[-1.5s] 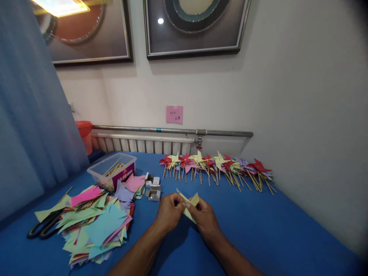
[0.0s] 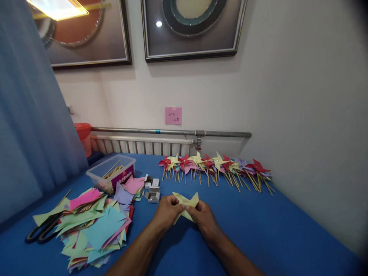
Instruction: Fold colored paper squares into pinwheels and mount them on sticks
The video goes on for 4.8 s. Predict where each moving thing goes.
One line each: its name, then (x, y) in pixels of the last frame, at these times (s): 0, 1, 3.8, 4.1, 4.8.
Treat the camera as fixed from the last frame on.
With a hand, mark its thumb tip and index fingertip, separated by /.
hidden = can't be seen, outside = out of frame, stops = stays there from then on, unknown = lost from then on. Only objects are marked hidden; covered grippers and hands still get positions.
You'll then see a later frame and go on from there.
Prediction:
pale yellow paper pinwheel: (186, 205) (187, 208) (184, 209) (184, 208) (196, 197)
right hand: (184, 204)/(182, 202) (184, 203)/(181, 201) (184, 206)/(182, 205) (184, 206)/(182, 205) (196, 195)/(197, 194)

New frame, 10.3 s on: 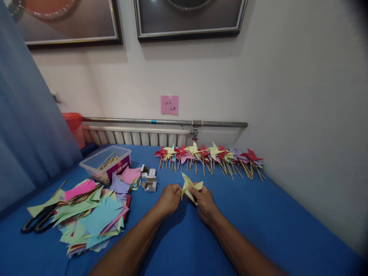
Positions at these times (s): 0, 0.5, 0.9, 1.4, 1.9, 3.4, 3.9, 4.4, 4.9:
pale yellow paper pinwheel: (190, 187) (190, 187) (190, 187) (190, 187) (190, 187) (174, 173) (174, 172) (180, 172) (249, 152)
thin wooden stick: hidden hidden hidden hidden hidden (177, 191) (178, 191) (184, 190) (252, 166)
left hand: (180, 190)/(181, 197) (180, 191)/(180, 197) (181, 191)/(181, 197) (181, 191)/(181, 197) (182, 191)/(181, 198) (179, 183)/(177, 185) (178, 182)/(177, 185) (180, 182)/(178, 187) (184, 191)/(182, 196)
right hand: (187, 185)/(190, 185) (187, 186)/(190, 184) (188, 185)/(190, 185) (188, 186)/(191, 185) (188, 185)/(192, 184) (178, 198)/(179, 202) (181, 198)/(181, 203) (189, 197)/(188, 201) (253, 170)/(251, 174)

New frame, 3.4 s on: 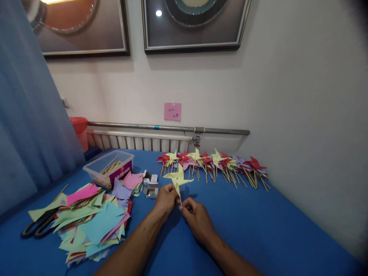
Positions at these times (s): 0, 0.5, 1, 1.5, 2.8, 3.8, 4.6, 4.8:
pale yellow paper pinwheel: (178, 179) (178, 178) (183, 179) (252, 161) stops
thin wooden stick: (180, 199) (181, 198) (187, 197) (255, 175) hidden hidden hidden hidden
left hand: (181, 190)/(179, 192) (180, 189)/(179, 192) (182, 189)/(180, 194) (186, 198)/(184, 203) (185, 201)/(185, 205) unknown
right hand: (180, 206)/(182, 211) (184, 206)/(183, 211) (191, 205)/(190, 209) (257, 179)/(254, 183) (162, 238)/(163, 241) (180, 201)/(182, 212) (184, 195)/(187, 207) (184, 195)/(186, 207)

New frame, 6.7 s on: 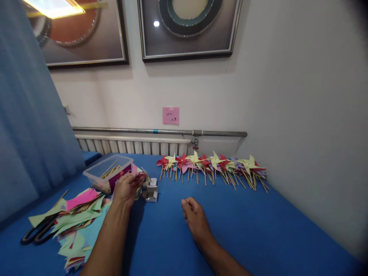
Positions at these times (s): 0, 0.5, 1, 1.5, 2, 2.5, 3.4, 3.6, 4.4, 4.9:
pink paper square: (135, 173) (160, 185) (190, 201) (185, 202) (184, 198) stops
pale green paper square: (141, 174) (169, 181) (165, 182) stops
left hand: (136, 174)/(135, 175) (157, 180)/(153, 183) (178, 194)/(180, 199) (177, 194)/(175, 196) (178, 190)/(173, 194) (178, 192)/(174, 194) (178, 198)/(183, 203) (178, 200)/(185, 203) (181, 196)/(176, 201) (181, 196)/(176, 201)
right hand: (181, 198)/(184, 210) (186, 192)/(184, 199) (189, 193)/(186, 193) (187, 193)/(183, 193) (185, 194)/(180, 192) (184, 195)/(181, 193) (184, 194)/(181, 196) (184, 196)/(182, 196) unknown

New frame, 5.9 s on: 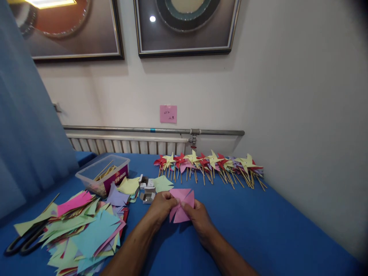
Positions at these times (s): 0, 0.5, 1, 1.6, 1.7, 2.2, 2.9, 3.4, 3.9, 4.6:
pink paper square: (181, 205) (177, 201) (172, 200) (178, 205) (179, 205) (180, 206) (180, 206) (179, 203) (180, 203) (182, 205)
left hand: (181, 200)/(175, 203) (175, 196)/(171, 200) (171, 196)/(169, 198) (178, 200)/(172, 202) (179, 200)/(173, 203) (181, 199)/(174, 205) (180, 199)/(172, 204) (180, 196)/(172, 203) stops
right hand: (179, 201)/(178, 199) (184, 197)/(181, 192) (181, 207)/(178, 203) (180, 204)/(181, 209) (180, 203)/(181, 208) (180, 204)/(183, 209) (181, 203)/(180, 200) stops

